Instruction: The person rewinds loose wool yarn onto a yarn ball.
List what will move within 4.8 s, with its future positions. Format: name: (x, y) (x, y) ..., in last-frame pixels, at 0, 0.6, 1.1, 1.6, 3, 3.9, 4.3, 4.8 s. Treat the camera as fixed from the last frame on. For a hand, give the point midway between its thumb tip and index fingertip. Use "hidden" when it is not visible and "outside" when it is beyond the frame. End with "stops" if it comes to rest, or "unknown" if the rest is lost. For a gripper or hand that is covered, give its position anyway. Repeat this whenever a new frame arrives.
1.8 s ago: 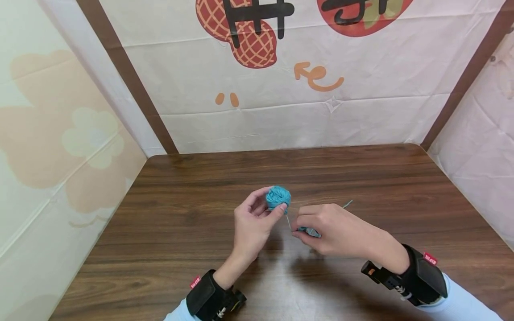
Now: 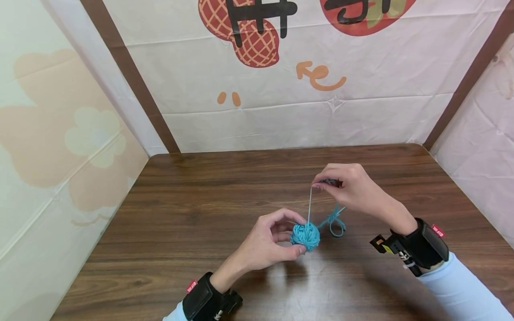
turquoise yarn ball: (305, 236) (280, 196) (282, 200) (302, 222) (305, 234) (291, 216) (299, 226) (302, 231)
loose turquoise yarn strand: (334, 218) (321, 219) (310, 243) (330, 236) (338, 211) (321, 231) (328, 233) (330, 225)
left hand: (293, 236) (268, 197) (273, 199) (291, 220) (292, 234) (282, 217) (288, 227) (290, 231)
right hand: (305, 188) (296, 211) (289, 231) (298, 216) (309, 183) (293, 227) (296, 217) (301, 205)

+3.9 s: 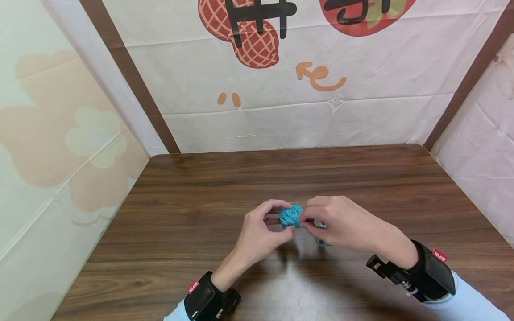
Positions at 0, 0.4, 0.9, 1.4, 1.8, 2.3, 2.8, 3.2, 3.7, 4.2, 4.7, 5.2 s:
turquoise yarn ball: (291, 217) (298, 227) (301, 231) (302, 234) (304, 238) (282, 198) (291, 212) (299, 225) (303, 233) (305, 238) (305, 238) (277, 196)
loose turquoise yarn strand: (320, 232) (327, 234) (329, 226) (337, 220) (344, 216) (320, 215) (321, 225) (331, 235) (329, 225) (331, 209) (336, 188) (310, 235)
left hand: (281, 217) (287, 227) (289, 231) (290, 234) (291, 237) (269, 201) (280, 213) (288, 225) (291, 233) (292, 238) (291, 235) (269, 195)
right hand: (293, 228) (295, 218) (301, 206) (304, 192) (307, 187) (294, 220) (291, 229) (295, 220) (299, 206) (302, 195) (304, 191) (287, 238)

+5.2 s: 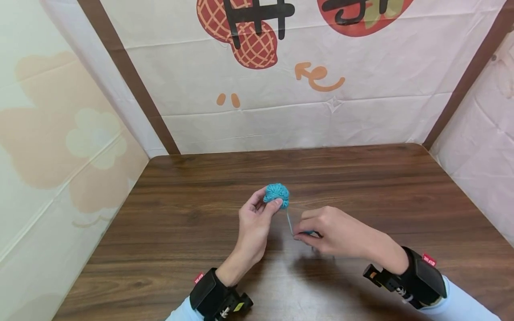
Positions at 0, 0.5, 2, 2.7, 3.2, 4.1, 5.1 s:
turquoise yarn ball: (276, 196) (298, 216) (305, 237) (274, 195) (287, 208) (300, 227) (307, 241)
loose turquoise yarn strand: (309, 235) (318, 240) (329, 210) (316, 231) (310, 232) (320, 223) (328, 207)
left hand: (268, 195) (288, 216) (292, 234) (262, 196) (276, 207) (289, 226) (294, 240)
right hand: (286, 238) (295, 215) (304, 185) (291, 228) (293, 232) (296, 205) (305, 188)

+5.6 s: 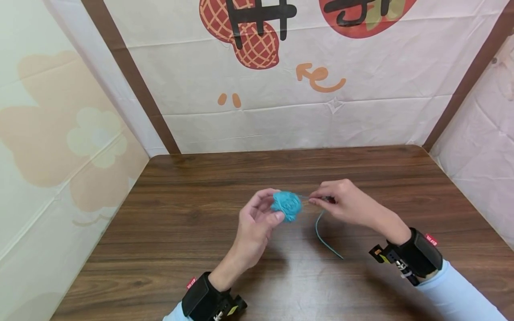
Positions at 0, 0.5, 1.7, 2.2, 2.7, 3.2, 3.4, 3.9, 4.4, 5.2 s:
turquoise yarn ball: (287, 206) (279, 195) (306, 228) (304, 230) (276, 197) (284, 204) (291, 210) (298, 220) (304, 227) (309, 236)
loose turquoise yarn strand: (318, 222) (311, 230) (343, 227) (342, 219) (326, 236) (310, 229) (314, 230) (333, 243) (342, 237) (344, 218)
left hand: (271, 204) (267, 194) (293, 228) (288, 226) (262, 198) (273, 205) (280, 210) (287, 220) (291, 226) (294, 235)
right hand: (300, 203) (285, 232) (305, 199) (308, 188) (291, 220) (290, 236) (289, 233) (294, 222) (300, 213) (308, 191)

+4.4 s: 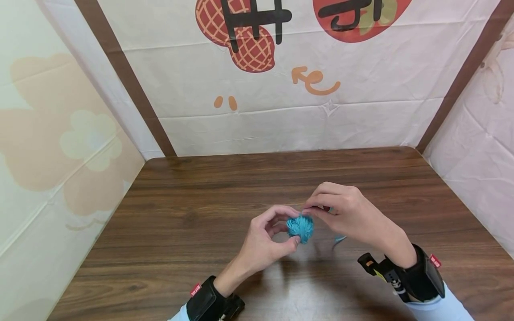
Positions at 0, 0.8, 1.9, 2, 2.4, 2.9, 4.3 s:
turquoise yarn ball: (300, 228) (306, 237) (278, 203) (278, 203) (288, 213) (295, 222) (311, 249)
loose turquoise yarn strand: (337, 238) (339, 219) (310, 230) (309, 232) (309, 234) (321, 222) (332, 194)
left hand: (287, 228) (290, 236) (263, 206) (264, 205) (276, 214) (285, 224) (297, 249)
right hand: (296, 215) (304, 193) (293, 239) (293, 242) (292, 242) (294, 227) (304, 197)

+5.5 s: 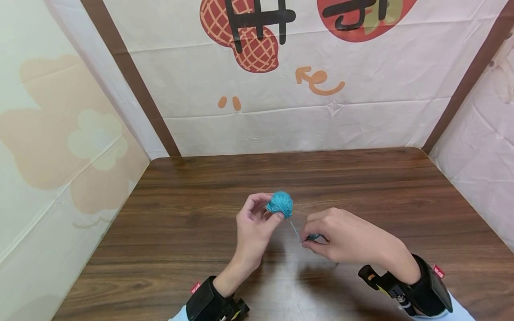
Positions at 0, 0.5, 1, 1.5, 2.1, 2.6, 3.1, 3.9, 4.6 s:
turquoise yarn ball: (280, 205) (298, 223) (304, 234) (306, 236) (307, 239) (308, 241) (293, 219) (296, 224) (302, 233)
loose turquoise yarn strand: (312, 237) (320, 227) (327, 218) (331, 202) (332, 194) (334, 192) (322, 207) (315, 233) (318, 217)
left hand: (267, 207) (287, 225) (290, 234) (291, 238) (292, 240) (292, 240) (275, 220) (285, 225) (290, 233)
right hand: (297, 246) (296, 235) (299, 222) (306, 209) (309, 198) (312, 196) (308, 212) (297, 241) (299, 223)

